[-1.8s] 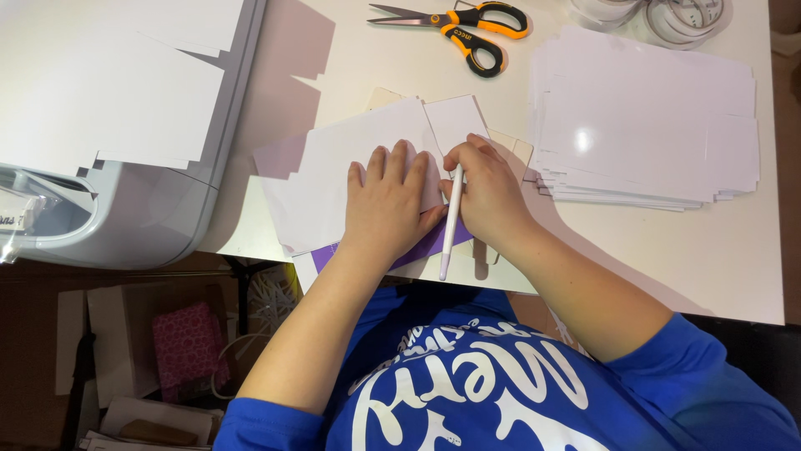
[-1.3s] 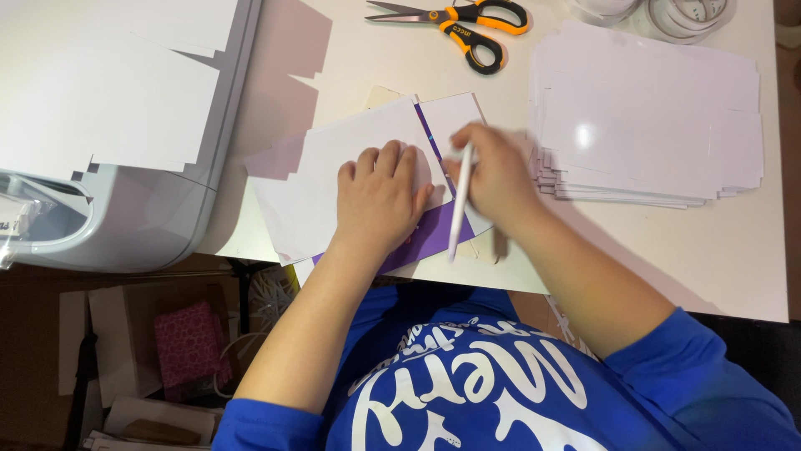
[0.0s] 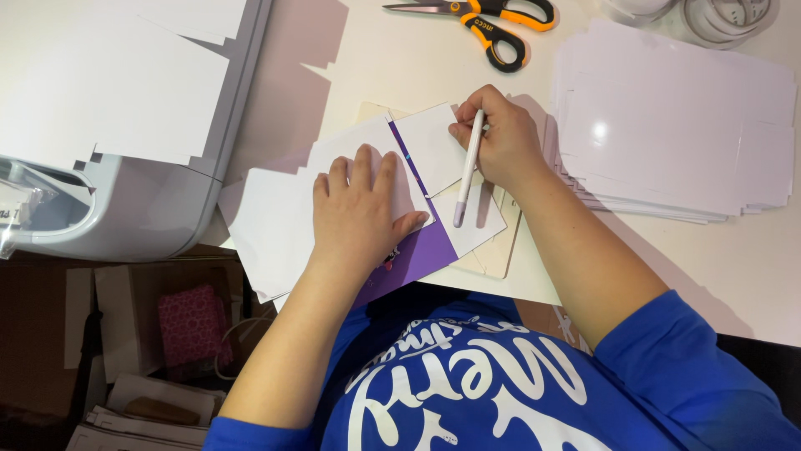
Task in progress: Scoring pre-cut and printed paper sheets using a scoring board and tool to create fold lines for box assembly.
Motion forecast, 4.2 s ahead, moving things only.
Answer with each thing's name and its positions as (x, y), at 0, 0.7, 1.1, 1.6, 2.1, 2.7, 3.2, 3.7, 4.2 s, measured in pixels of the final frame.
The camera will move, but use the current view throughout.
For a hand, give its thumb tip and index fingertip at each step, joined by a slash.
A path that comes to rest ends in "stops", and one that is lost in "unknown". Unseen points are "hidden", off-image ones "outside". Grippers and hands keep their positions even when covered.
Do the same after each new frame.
white scoring pen: (469, 168) (444, 151) (445, 147) (445, 145) (491, 144) (500, 244) stops
left hand: (423, 213)/(389, 156) (422, 212)/(387, 151) (425, 209)/(390, 149) (427, 208)/(391, 150) (426, 208)/(390, 150) (435, 210)/(390, 148) (434, 210)/(389, 149) (434, 210)/(389, 148) (440, 219)/(390, 148)
right hand: (456, 129)/(467, 120) (443, 118)/(464, 110) (445, 116)/(465, 107) (451, 113)/(466, 106) (468, 112)/(491, 111) (495, 218)/(525, 207) (484, 217)/(511, 197) stops

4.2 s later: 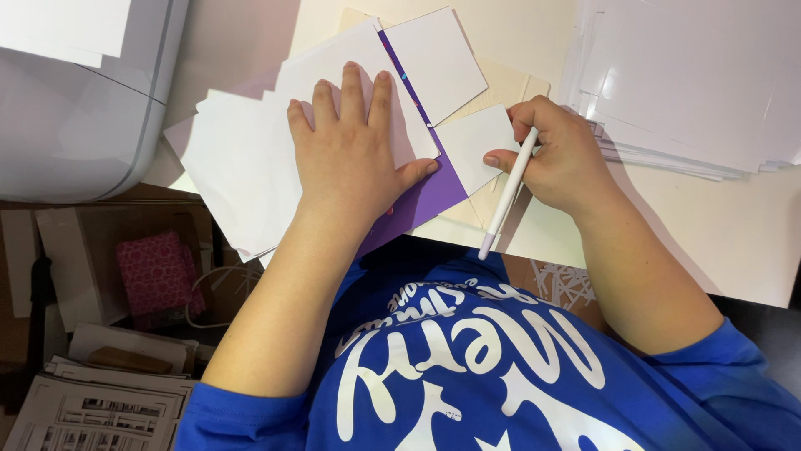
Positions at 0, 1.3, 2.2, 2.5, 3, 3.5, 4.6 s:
white scoring pen: (508, 193) (451, 73) (447, 75) (446, 74) (501, 51) (556, 222) (480, 14)
left hand: (437, 164)/(380, 72) (426, 149)/(383, 75) (428, 148)/(383, 74) (427, 147)/(384, 74) (424, 142)/(383, 74) (426, 144)/(385, 74) (432, 135)/(388, 65)
right hand: (488, 161)/(521, 140) (459, 33)/(481, 34) (458, 31)/(475, 31) (460, 31)/(476, 29) (488, 1)/outside (497, 187)/(520, 152) (408, 13)/(428, 24)

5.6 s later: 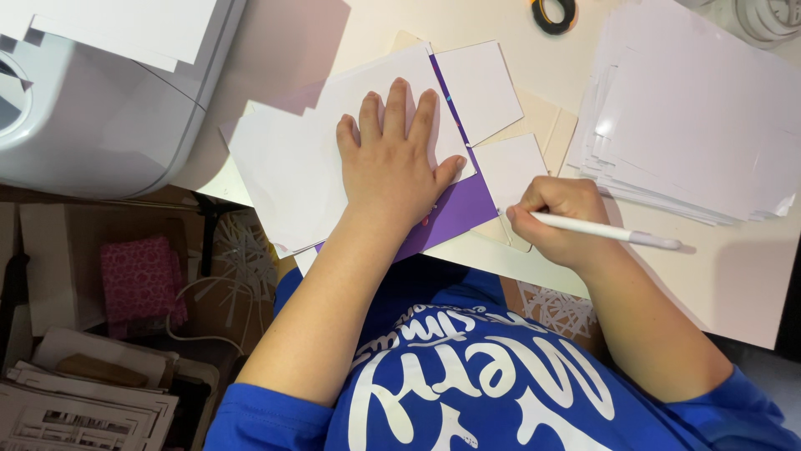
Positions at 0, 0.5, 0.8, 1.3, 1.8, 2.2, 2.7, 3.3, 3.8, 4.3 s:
white scoring pen: (593, 229) (520, 62) (504, 60) (554, 184) (538, 226) (591, 227) (607, 86) (520, 133) stops
plain white folded sheet: (350, 150) (351, 151) (350, 151) (351, 150) (357, 153) (363, 151) (413, 182) (418, 189) (420, 191) (412, 192)
purple printed box sheet: (398, 163) (398, 163) (398, 163) (398, 163) (408, 160) (422, 158) (453, 150) (451, 156) stops
cream scoring board: (466, 142) (466, 142) (466, 142) (466, 142) (477, 142) (484, 140) (478, 145) (478, 154) stops
left hand: (460, 158)/(427, 92) (459, 158)/(426, 91) (459, 158)/(426, 92) (462, 153)/(428, 95) (474, 150)/(432, 90) (479, 139)/(433, 86) (477, 187)/(449, 94) (528, 289)/(540, 178) (483, 286)/(505, 204) (455, 283)/(496, 228)
right hand: (510, 211)/(530, 224) (451, 50)/(470, 60) (442, 48)/(460, 59) (488, 162)/(499, 169) (538, 177)/(548, 167) (514, 190)/(561, 176) (559, 90)/(571, 54) (524, 92)/(530, 71) (529, 93)/(533, 70) (530, 98)/(537, 70)

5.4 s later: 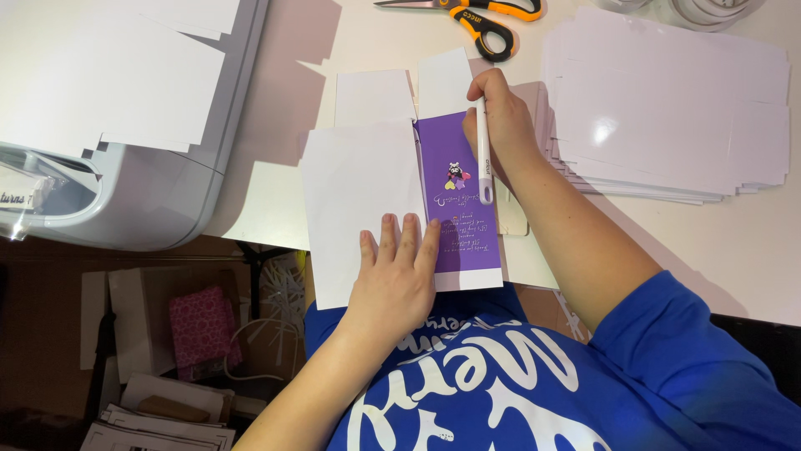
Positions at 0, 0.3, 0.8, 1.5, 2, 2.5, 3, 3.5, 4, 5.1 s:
white scoring pen: (483, 149) (490, 140) (474, 111) (472, 144) (487, 145) (480, 148) stops
purple printed box sheet: (419, 183) (419, 181) (415, 163) (408, 184) (409, 179) (408, 173) (411, 172) stops
cream scoring board: (447, 175) (447, 175) (441, 162) (430, 180) (431, 180) stops
left hand: (420, 270)/(433, 222) (398, 221)/(406, 191) (432, 212)/(404, 153) (428, 219)/(399, 159) (432, 212)/(395, 153) (433, 205)/(393, 148) (441, 200)/(397, 142) stops
right hand: (482, 120)/(477, 100) (479, 111)/(476, 91) (452, 86)/(456, 68) (445, 120)/(469, 101) (457, 127)/(470, 104) (458, 118)/(468, 103) (452, 118)/(470, 101) stops

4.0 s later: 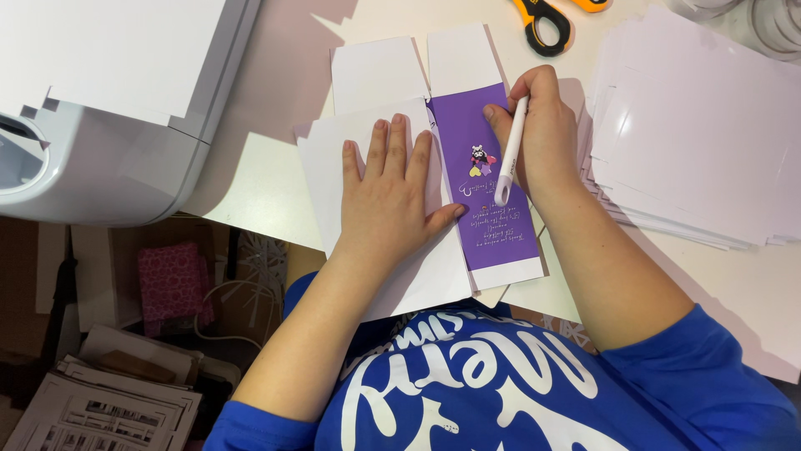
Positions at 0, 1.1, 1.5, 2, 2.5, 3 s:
white scoring pen: (512, 150) (513, 150) (516, 147) (587, 233) (588, 253) (585, 254)
left hand: (465, 205)/(424, 132) (465, 206)/(424, 133) (439, 188)/(425, 134) (465, 265)/(424, 133) (470, 262)/(426, 131) (467, 257)/(451, 167)
right hand: (491, 108)/(517, 100) (494, 110)/(518, 99) (491, 111)/(518, 101) (516, 186)/(522, 188) (513, 221)/(540, 208) (512, 221)/(537, 207)

